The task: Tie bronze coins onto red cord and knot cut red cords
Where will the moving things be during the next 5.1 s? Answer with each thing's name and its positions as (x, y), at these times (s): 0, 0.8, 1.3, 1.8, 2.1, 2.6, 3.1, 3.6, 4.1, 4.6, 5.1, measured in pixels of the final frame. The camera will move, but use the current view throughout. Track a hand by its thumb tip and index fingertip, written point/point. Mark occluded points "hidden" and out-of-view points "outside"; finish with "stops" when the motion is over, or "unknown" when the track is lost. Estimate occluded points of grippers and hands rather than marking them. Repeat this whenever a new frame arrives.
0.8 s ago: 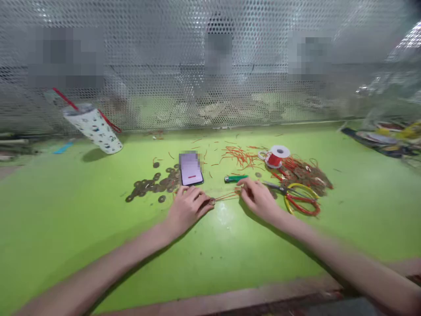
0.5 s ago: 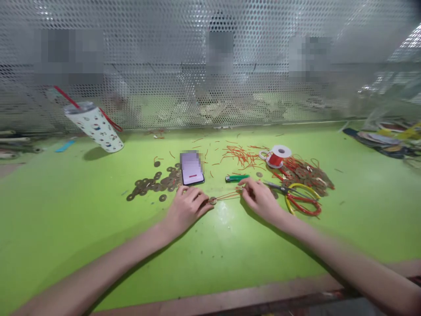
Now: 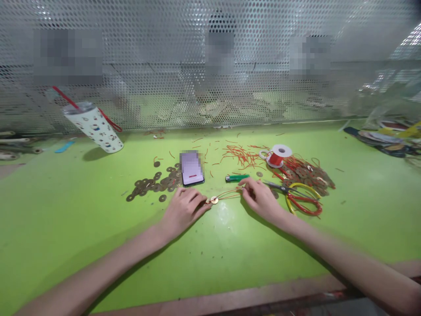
bronze coin: (260, 174) (260, 174) (260, 174) (260, 174) (260, 174) (260, 174) (259, 174) (258, 174) (242, 181) (229, 199) (226, 199)
left hand: (210, 206)/(206, 201) (208, 204)/(207, 199) (218, 201)/(214, 198) (215, 204)/(209, 200) (212, 203)/(207, 202) (226, 198)/(228, 186) (226, 197)/(231, 195) (217, 197)/(220, 197) (215, 195)/(217, 193) (218, 197)/(219, 199) (223, 205)/(221, 208)
right hand: (243, 189)/(239, 188) (242, 193)/(237, 193) (242, 193)/(237, 192) (242, 192)/(237, 192) (243, 191)/(238, 190) (242, 193)/(236, 188) (249, 178)/(248, 177) (259, 174)/(262, 174) (241, 181)/(241, 181) (229, 202)/(230, 204) (228, 204)/(230, 196)

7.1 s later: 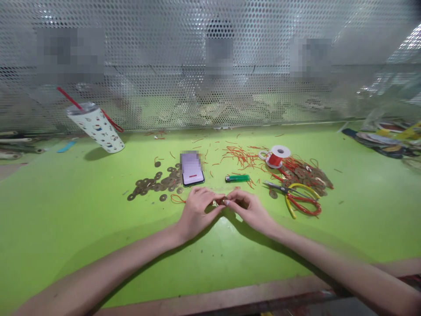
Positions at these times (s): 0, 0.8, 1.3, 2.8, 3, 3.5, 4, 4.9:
right hand: (225, 202)/(225, 205) (224, 210)/(225, 213) (236, 203)/(240, 200) (228, 201)/(225, 203) (229, 200)/(225, 202) (228, 204)/(220, 204) (220, 208)/(217, 204) (226, 197)/(221, 205)

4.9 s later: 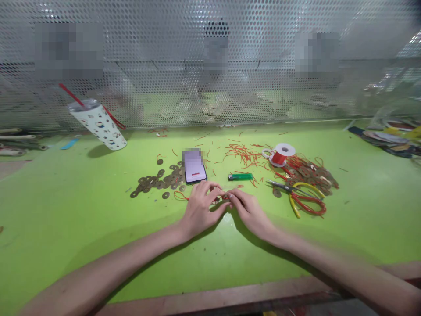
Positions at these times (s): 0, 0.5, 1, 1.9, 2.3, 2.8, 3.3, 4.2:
red cord charm strung with bronze coins: (220, 199) (221, 198) (218, 199) (213, 199) (221, 199) (227, 195) (214, 198) (212, 196)
bronze coin: (276, 190) (276, 190) (276, 190) (276, 190) (276, 190) (276, 190) (275, 191) (223, 185)
left hand: (228, 202)/(226, 196) (226, 202)/(222, 200) (221, 200)/(218, 198) (217, 204)/(217, 198) (226, 201)/(226, 196) (237, 197)/(239, 184) (222, 199)/(222, 191) (220, 190)/(221, 192)
right hand: (229, 195)/(224, 203) (238, 187)/(232, 190) (243, 181)/(238, 185) (239, 189)/(233, 192) (240, 191)/(235, 188) (241, 195)/(234, 188) (280, 196)/(281, 196) (231, 189)/(224, 186)

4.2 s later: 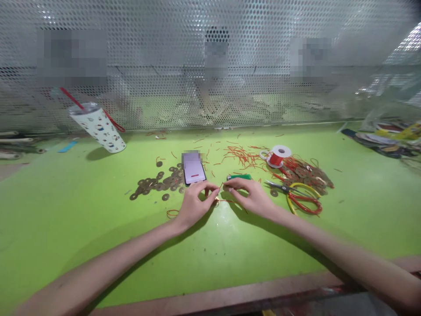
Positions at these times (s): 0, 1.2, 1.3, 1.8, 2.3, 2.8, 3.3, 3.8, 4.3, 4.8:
red cord charm strung with bronze coins: (212, 197) (215, 204) (215, 205) (216, 203) (216, 202) (215, 197) (216, 197) (218, 197) (219, 198) (222, 201)
bronze coin: (222, 186) (224, 195) (224, 196) (225, 197) (225, 194) (224, 193) (223, 195) (225, 196) (225, 196) hidden
left hand: (219, 191)/(220, 193) (222, 202)/(221, 206) (223, 201)/(221, 206) (224, 199)/(221, 203) (226, 201)/(225, 194) (226, 199)/(223, 192) (227, 201)/(226, 192) (228, 203)/(227, 194) (229, 203)/(227, 195) (230, 206)/(231, 197)
right hand: (230, 190)/(223, 188) (228, 196)/(225, 195) (228, 198)/(224, 196) (227, 198)/(224, 197) (225, 196)/(226, 192) (228, 195)/(227, 192) (228, 199)/(227, 197) (239, 197)/(238, 200) (229, 196)/(226, 195) (227, 195)/(227, 192)

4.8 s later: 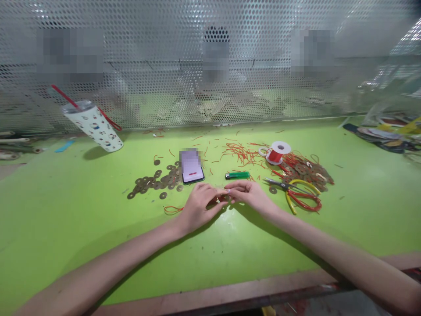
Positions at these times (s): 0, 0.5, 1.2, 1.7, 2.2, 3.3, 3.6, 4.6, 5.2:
left hand: (228, 204)/(229, 194) (228, 204)/(229, 195) (228, 204)/(230, 195) (227, 202)/(228, 194) (224, 201)/(225, 196) (226, 199)/(222, 192) (225, 198)/(221, 192) (224, 196)/(223, 191) (222, 190)/(218, 195)
right hand: (226, 192)/(225, 189) (225, 194)/(225, 191) (225, 194)/(225, 192) (226, 195)/(226, 193) (221, 200)/(223, 194) (225, 200)/(222, 202) (226, 198)/(226, 202) (234, 184)/(233, 188) (235, 189)/(230, 188)

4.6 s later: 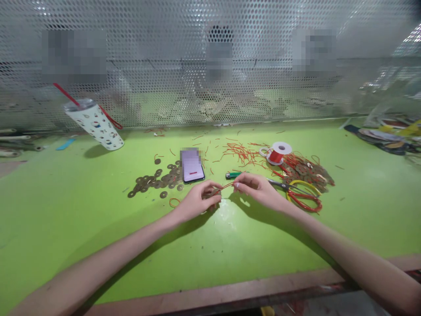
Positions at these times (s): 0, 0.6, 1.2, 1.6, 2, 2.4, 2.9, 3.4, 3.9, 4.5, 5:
left hand: (224, 196)/(223, 191) (222, 190)/(218, 195) (222, 189)/(220, 193) (220, 187)/(220, 201) (223, 191)/(221, 200) (220, 187)/(218, 195) (221, 191)/(221, 199) (219, 188)/(221, 198) (218, 185)/(217, 187) (222, 191)/(220, 190) (225, 193)/(220, 192)
right hand: (235, 184)/(233, 188) (235, 189)/(230, 188) (223, 196)/(218, 196) (225, 191)/(224, 196) (224, 193)/(222, 197) (226, 195)/(223, 197) (227, 193)/(224, 195) (224, 187)/(227, 194) (224, 185)/(224, 193) (222, 189)/(223, 198) (221, 194)/(221, 203)

